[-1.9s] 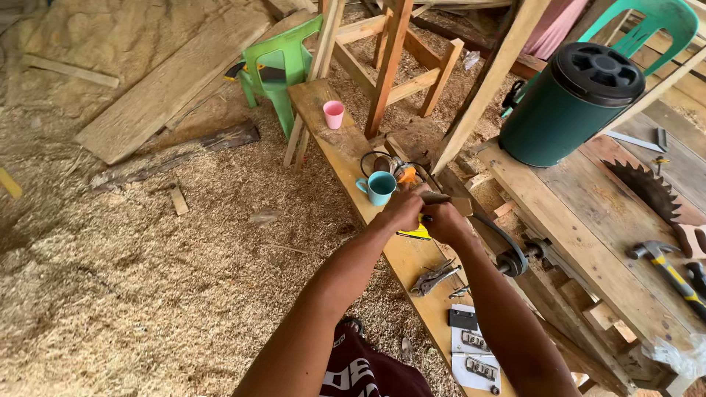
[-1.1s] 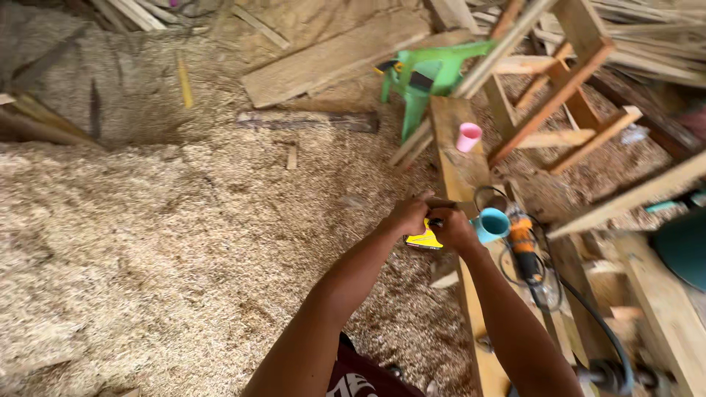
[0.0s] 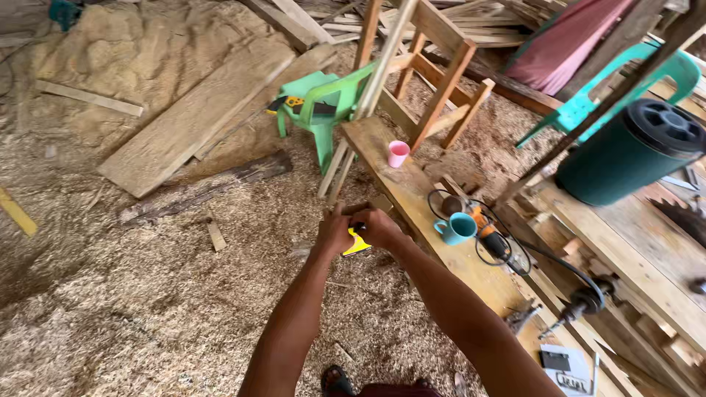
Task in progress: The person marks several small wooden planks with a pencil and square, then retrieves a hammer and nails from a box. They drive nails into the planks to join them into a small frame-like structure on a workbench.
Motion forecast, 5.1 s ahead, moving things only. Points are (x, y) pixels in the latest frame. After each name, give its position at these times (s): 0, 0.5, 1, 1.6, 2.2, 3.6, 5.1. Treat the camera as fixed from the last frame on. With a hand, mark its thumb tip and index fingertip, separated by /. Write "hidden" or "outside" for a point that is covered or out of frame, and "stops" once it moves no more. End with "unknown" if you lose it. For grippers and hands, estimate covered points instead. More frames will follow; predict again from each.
yellow cardboard nail box: (356, 233) (299, 203) (233, 157) (141, 132) (59, 129) outside outside
left hand: (346, 235)/(353, 224) (292, 219)/(299, 203) (233, 183)/(234, 174) (152, 161)/(151, 152) (78, 154)/(78, 144) outside outside
right hand: (357, 231)/(350, 225) (298, 210)/(291, 200) (238, 173)/(234, 167) (158, 152)/(150, 148) (89, 153)/(86, 150) outside outside

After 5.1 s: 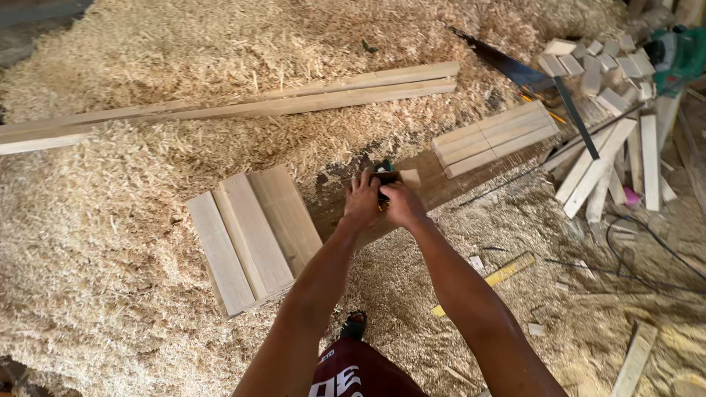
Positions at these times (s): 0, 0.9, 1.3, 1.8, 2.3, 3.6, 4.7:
yellow cardboard nail box: (387, 186) (391, 201) hidden hidden hidden hidden hidden
left hand: (382, 209)/(376, 177) (575, 349)/(621, 342) outside outside outside outside unknown
right hand: (384, 205)/(381, 192) (583, 357)/(619, 354) outside outside outside outside unknown

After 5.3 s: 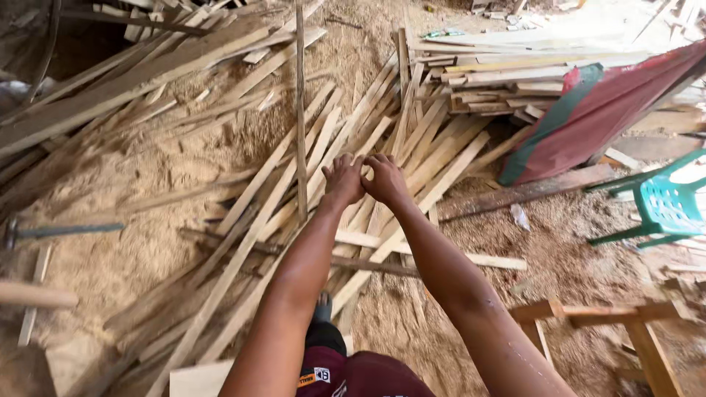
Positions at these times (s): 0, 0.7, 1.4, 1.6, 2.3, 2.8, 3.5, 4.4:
left hand: (361, 182)/(362, 155) (354, 45)/(360, 22) outside outside outside outside outside outside
right hand: (361, 176)/(363, 159) (355, 30)/(359, 20) outside outside outside outside outside outside

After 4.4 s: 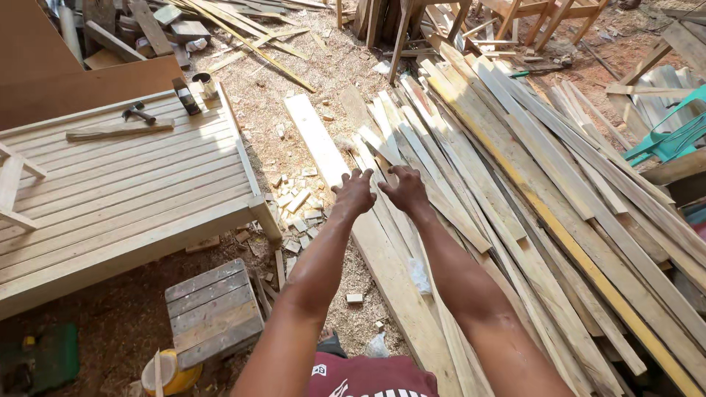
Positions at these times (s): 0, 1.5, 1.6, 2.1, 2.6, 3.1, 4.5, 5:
claw hammer with wooden handle: hidden outside outside outside outside outside (467, 62) (481, 155)
left hand: (376, 197)/(371, 169) outside outside outside outside outside (476, 90)/(476, 97) (486, 184)/(497, 189)
right hand: (378, 181)/(390, 167) outside outside outside outside outside/(415, 2) (470, 45)/(464, 48) (495, 150)/(490, 144)

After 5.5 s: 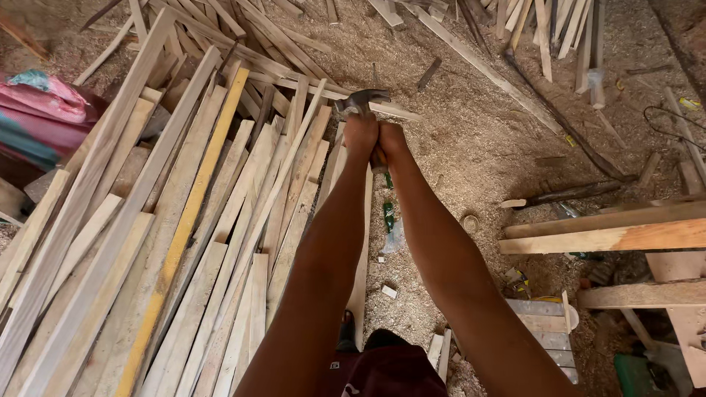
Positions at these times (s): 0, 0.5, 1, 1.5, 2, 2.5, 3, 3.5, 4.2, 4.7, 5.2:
claw hammer with wooden handle: (370, 125) (382, 6) outside outside outside outside outside outside outside outside outside
left hand: (370, 112)/(362, 120) outside/(370, 11) outside outside outside outside outside outside outside outside outside
right hand: (365, 112)/(357, 117) outside outside outside outside outside outside outside outside outside outside

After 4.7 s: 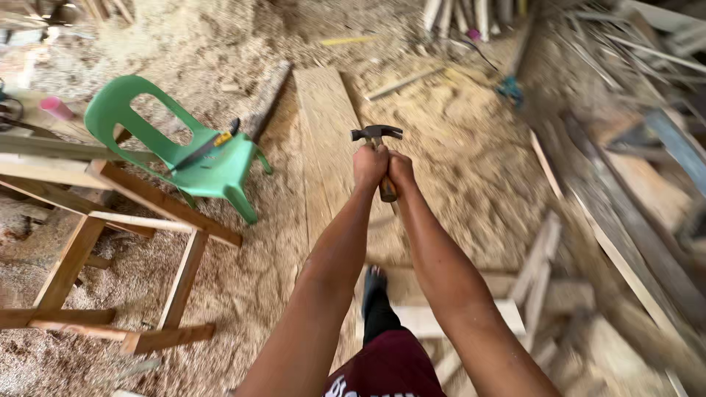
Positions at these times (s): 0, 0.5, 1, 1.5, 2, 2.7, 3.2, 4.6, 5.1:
claw hammer with wooden handle: (382, 160) (369, 25) outside outside outside outside outside outside outside
left hand: (386, 140)/(379, 145) (367, 11)/(361, 19) outside outside outside outside outside outside outside
right hand: (378, 139)/(369, 143) (367, 4)/(357, 4) outside outside outside outside outside outside outside

